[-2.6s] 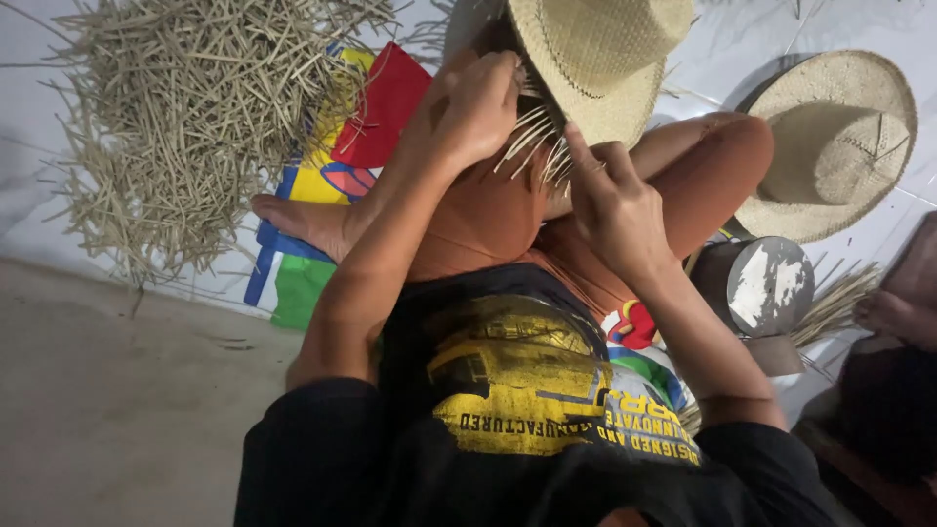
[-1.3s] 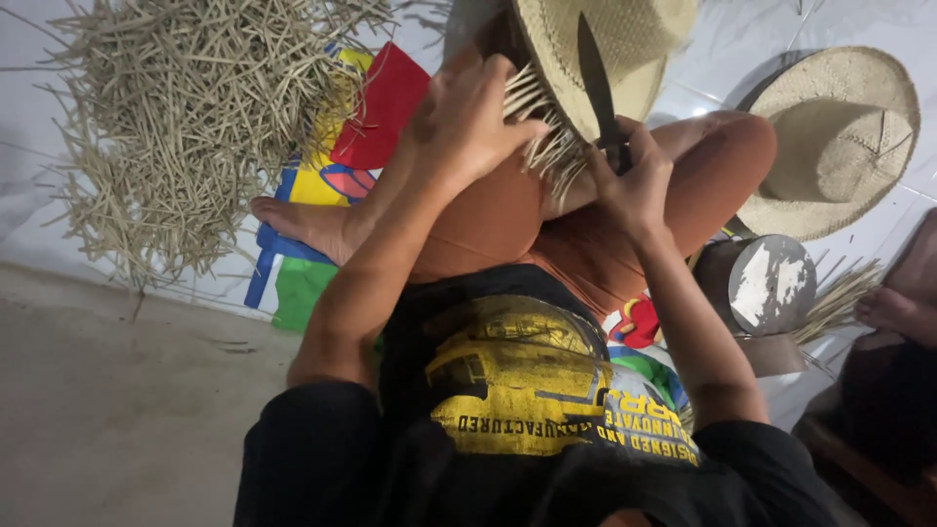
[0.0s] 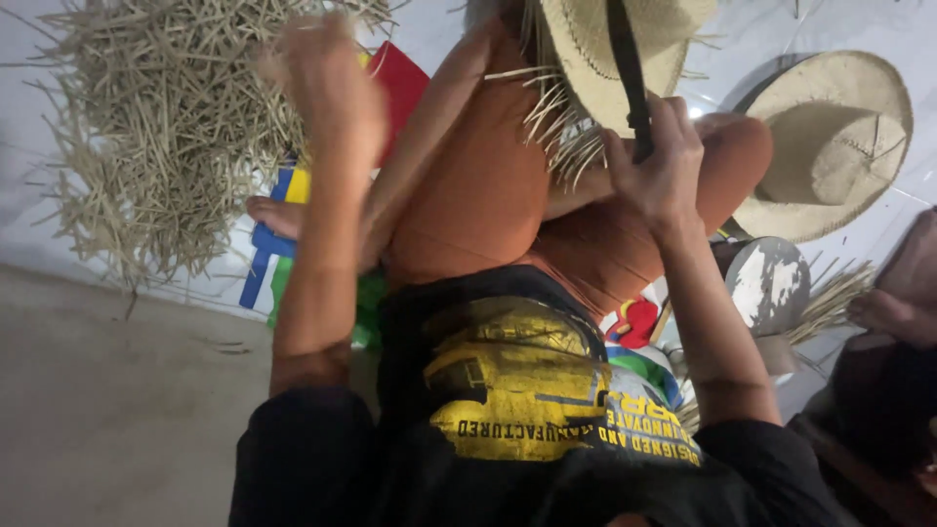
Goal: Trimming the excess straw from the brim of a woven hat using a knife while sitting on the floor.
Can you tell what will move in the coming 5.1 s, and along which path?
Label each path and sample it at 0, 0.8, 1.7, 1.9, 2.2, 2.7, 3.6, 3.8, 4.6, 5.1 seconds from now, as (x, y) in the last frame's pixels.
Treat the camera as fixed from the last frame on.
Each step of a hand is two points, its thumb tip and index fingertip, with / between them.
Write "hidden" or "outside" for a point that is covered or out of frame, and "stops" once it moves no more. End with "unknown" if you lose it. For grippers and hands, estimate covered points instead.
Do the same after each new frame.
woven straw hat with fringed brim: (615, 51) (589, 58) (600, 57) (600, 59) (591, 57) (592, 62) (591, 49) stops
dark-bladed knife: (631, 82) (554, 110) (604, 80) (616, 93) (569, 123) (567, 125) (611, 100) (596, 94) (542, 102) (609, 79)
left hand: (346, 65)/(347, 24) (509, 80)/(508, 89) (338, 61)/(316, 3) (381, 46)/outside (546, 125)/(534, 109) (528, 118)/(535, 118) (458, 68)/(420, 36) (543, 131)/(513, 94) (505, 89)/(511, 86) (419, 82)/(405, 64)
right hand: (610, 136)/(634, 94) (581, 180)/(576, 125) (609, 119)/(633, 62) (622, 146)/(634, 95) (608, 198)/(596, 147) (607, 204)/(592, 144) (609, 152)/(624, 121) (587, 154)/(603, 124) (582, 176)/(562, 121) (604, 143)/(624, 89)

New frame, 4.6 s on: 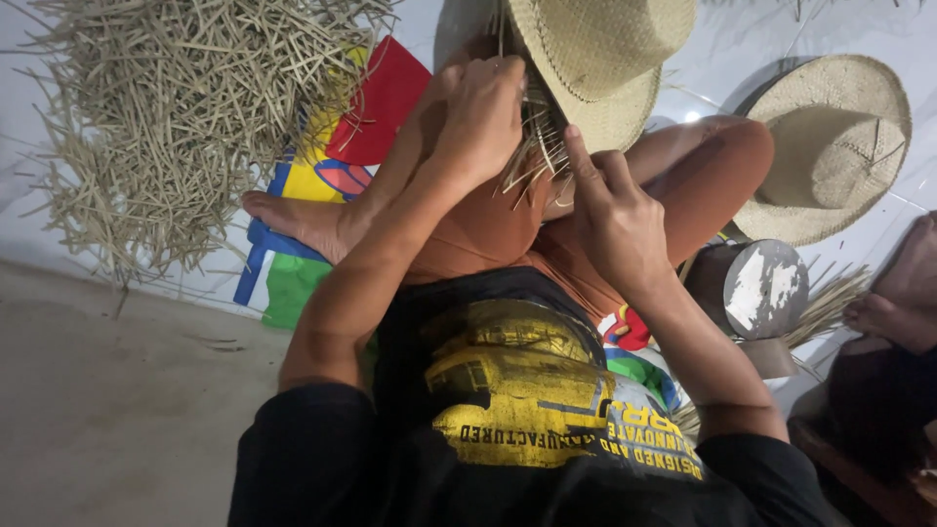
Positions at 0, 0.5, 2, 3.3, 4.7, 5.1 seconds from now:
dark-bladed knife: (553, 108) (621, 88) (564, 107) (578, 104) (626, 96) (598, 111)
left hand: (515, 94)/(521, 91) (430, 84)/(416, 66) (519, 97)/(535, 73) (534, 77)/(515, 60) (353, 60)/(335, 30) (530, 95)/(508, 77)
right hand: (590, 185)/(574, 129) (614, 152)/(636, 99) (592, 180)/(588, 120) (591, 163)/(602, 109) (611, 155)/(637, 99) (599, 170)/(615, 118)

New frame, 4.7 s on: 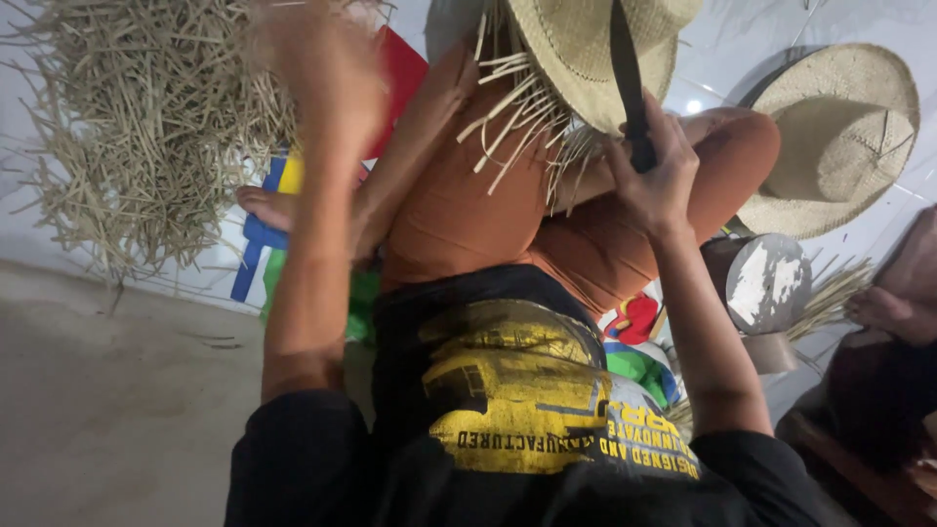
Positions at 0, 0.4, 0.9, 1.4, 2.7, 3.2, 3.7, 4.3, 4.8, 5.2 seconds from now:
woven straw hat with fringed brim: (600, 53) (608, 53) (608, 58) (617, 52) (611, 52) (612, 57) (625, 53) (611, 50) (611, 47) (618, 43)
dark-bladed knife: (630, 85) (601, 100) (559, 98) (548, 50) (567, 85) (564, 87) (554, 35) (614, 84) (585, 61) (568, 55)
left hand: (348, 45)/(329, 13) (530, 83)/(508, 64) (521, 67)/(523, 67) (545, 87)/(547, 68) (526, 62)/(511, 61) (530, 69)/(531, 71) (567, 80)/(581, 55) (553, 94)/(529, 54) (521, 53)/(520, 31) (525, 34)/(514, 45)
right hand: (613, 146)/(642, 88) (602, 161)/(620, 107) (586, 171)/(584, 115) (579, 124)/(570, 69) (601, 160)/(592, 95) (607, 160)/(590, 90) (581, 129)/(579, 51) (605, 132)/(615, 122) (602, 121)/(604, 67) (608, 125)/(597, 55)

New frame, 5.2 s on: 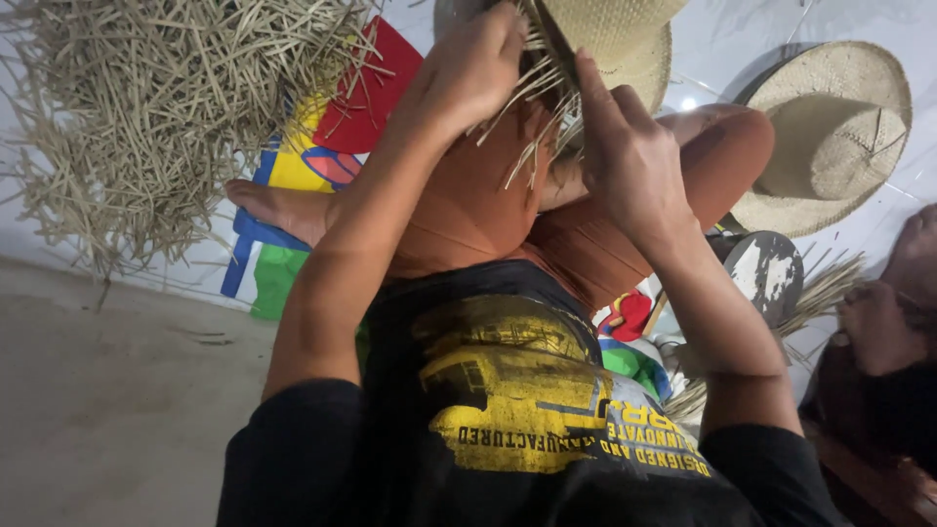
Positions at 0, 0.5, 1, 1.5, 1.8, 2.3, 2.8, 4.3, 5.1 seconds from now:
dark-bladed knife: (562, 50) (553, 45) (650, 55) (589, 95) (568, 69) (556, 56) (650, 77) (551, 57) (595, 103)
left hand: (518, 30)/(508, 41) (518, 47)/(528, 10) (353, 18)/(367, 20) (517, 55)/(507, 49) (522, 46)/(517, 48) (523, 50)/(537, 35) (382, 40)/(386, 44) (517, 53)/(533, 25) (543, 68)/(525, 58)
right hand: (603, 121)/(591, 49) (598, 126)/(579, 48) (633, 93)/(647, 37) (580, 138)/(594, 118) (596, 137)/(596, 70) (591, 122)/(584, 59) (640, 133)/(641, 107) (576, 117)/(571, 59) (594, 149)/(599, 138)

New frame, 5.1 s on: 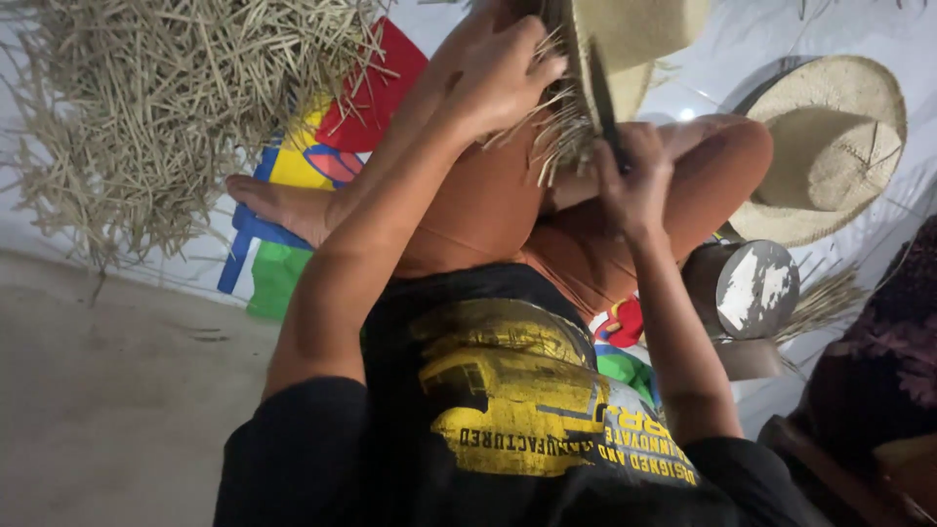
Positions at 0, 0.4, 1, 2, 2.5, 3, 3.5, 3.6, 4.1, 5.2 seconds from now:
dark-bladed knife: (605, 102) (590, 64) (573, 27) (588, 69) (583, 70) (571, 63) (636, 90) (620, 85) (577, 74) (638, 86)
left hand: (552, 65)/(534, 54) (542, 54)/(544, 52) (594, 79)/(603, 63) (545, 56)/(538, 56) (545, 56)/(547, 50) (534, 64)/(559, 33) (481, 25)/(450, 24) (537, 65)/(537, 18) (527, 58)/(542, 46) (482, 9)/(461, 26)
right hand: (602, 148)/(607, 138) (619, 131)/(615, 67) (602, 110)/(593, 80) (603, 133)/(609, 74) (609, 148)/(603, 82) (601, 137)/(592, 70) (624, 130)/(637, 97) (610, 125)/(628, 98) (600, 131)/(599, 83) (626, 134)/(642, 92)

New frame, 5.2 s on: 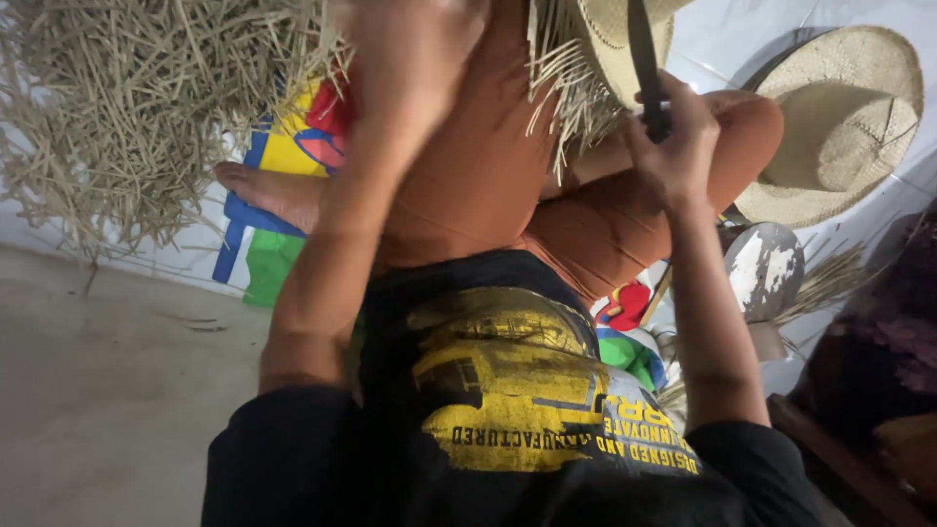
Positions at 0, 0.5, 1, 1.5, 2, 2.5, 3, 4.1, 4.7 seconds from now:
dark-bladed knife: (646, 67) (603, 61) (579, 61) (568, 21) (570, 61) (624, 52) (596, 89) (573, 51) (571, 62)
left hand: outside/(456, 6) (540, 48)/(546, 45) (544, 39)/(549, 38) (584, 65)/(593, 36) (527, 37)/(541, 11) (456, 46)/(452, 29) (542, 67)/outside (560, 58)/(562, 38) (540, 54)/(550, 20)
right hand: (633, 119)/(650, 75) (607, 117)/(623, 60) (602, 131)/(601, 75) (590, 104)/(589, 36) (591, 122)/(589, 66) (609, 89)/(632, 19) (587, 138)/(605, 111) (587, 118)/(586, 56) (591, 133)/(589, 66)

